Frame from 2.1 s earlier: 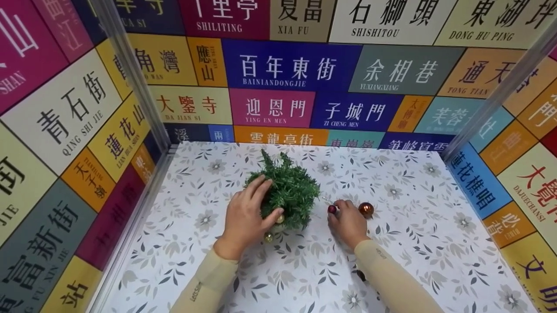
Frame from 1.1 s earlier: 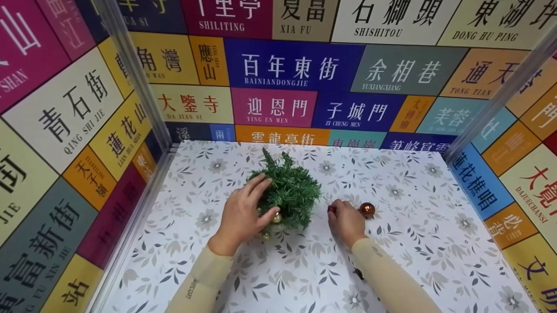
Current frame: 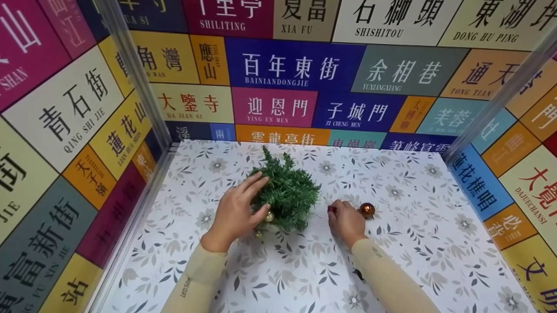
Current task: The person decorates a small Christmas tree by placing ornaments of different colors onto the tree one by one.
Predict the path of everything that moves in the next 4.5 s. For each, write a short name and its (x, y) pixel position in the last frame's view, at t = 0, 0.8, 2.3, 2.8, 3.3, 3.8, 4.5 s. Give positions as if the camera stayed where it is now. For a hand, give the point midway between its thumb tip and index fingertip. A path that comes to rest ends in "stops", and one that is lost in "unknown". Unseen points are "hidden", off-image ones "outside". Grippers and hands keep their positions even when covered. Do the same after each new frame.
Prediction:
small red ball ornament: (332, 209) (331, 209) (333, 208) (337, 210) (336, 217) (332, 220) (313, 226)
right hand: (336, 207) (336, 207) (337, 206) (342, 208) (343, 214) (340, 217) (321, 224)

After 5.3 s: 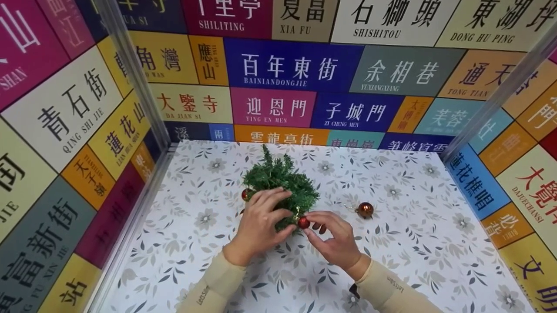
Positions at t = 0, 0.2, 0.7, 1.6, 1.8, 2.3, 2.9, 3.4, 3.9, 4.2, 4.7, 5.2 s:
small red ball ornament: (304, 223) (303, 223) (301, 233) (292, 233) (290, 233) (290, 232) (289, 233) (292, 227) (291, 227) (290, 231) stops
left hand: (299, 215) (298, 215) (292, 212) (293, 212) (292, 211) (293, 214) (287, 218) (289, 211) (288, 212) (287, 217) (287, 217) (291, 214)
right hand: (312, 220) (311, 219) (308, 228) (304, 224) (300, 222) (298, 221) (301, 224) stops

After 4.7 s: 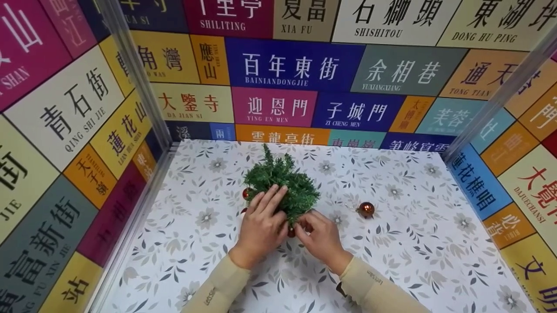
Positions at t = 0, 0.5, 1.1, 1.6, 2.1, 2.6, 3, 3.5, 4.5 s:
small red ball ornament: (292, 232) (292, 232) (291, 233) (291, 233) (291, 233) (291, 233) (291, 233) (287, 234) (280, 235)
left hand: (288, 217) (292, 213) (294, 203) (295, 204) unknown
right hand: (302, 221) (304, 219) (316, 223) (331, 221) (339, 219) (368, 205) stops

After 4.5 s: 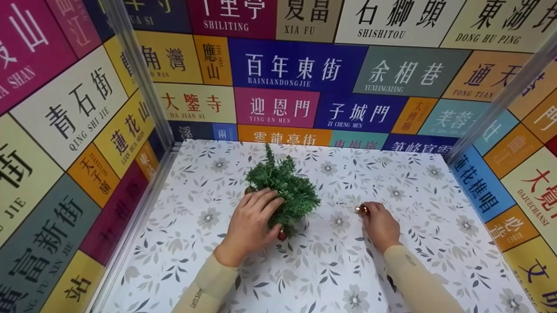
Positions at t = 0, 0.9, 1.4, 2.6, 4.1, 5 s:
shiny copper ball ornament: (364, 210) (364, 210) (364, 210) (358, 207) (318, 218) (311, 225)
right hand: (369, 205) (369, 205) (369, 205) (364, 204) (326, 216) (319, 223)

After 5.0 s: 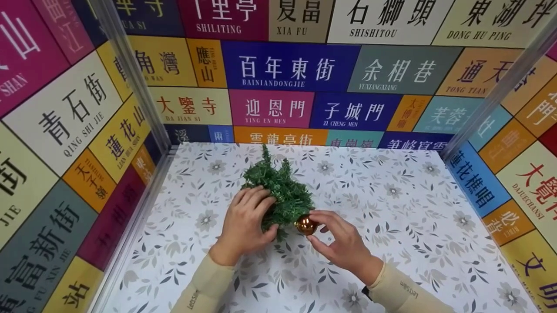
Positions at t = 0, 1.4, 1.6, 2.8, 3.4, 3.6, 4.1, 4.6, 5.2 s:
shiny copper ball ornament: (306, 225) (303, 230) (300, 235) (291, 238) (294, 234) (293, 234) (298, 231) stops
left hand: (281, 206) (291, 218) (293, 218) (293, 218) (290, 218) (291, 215) (292, 211) (292, 210) (293, 207)
right hand: (315, 223) (313, 226) (310, 229) (298, 226) (303, 223) (304, 219) (305, 212) stops

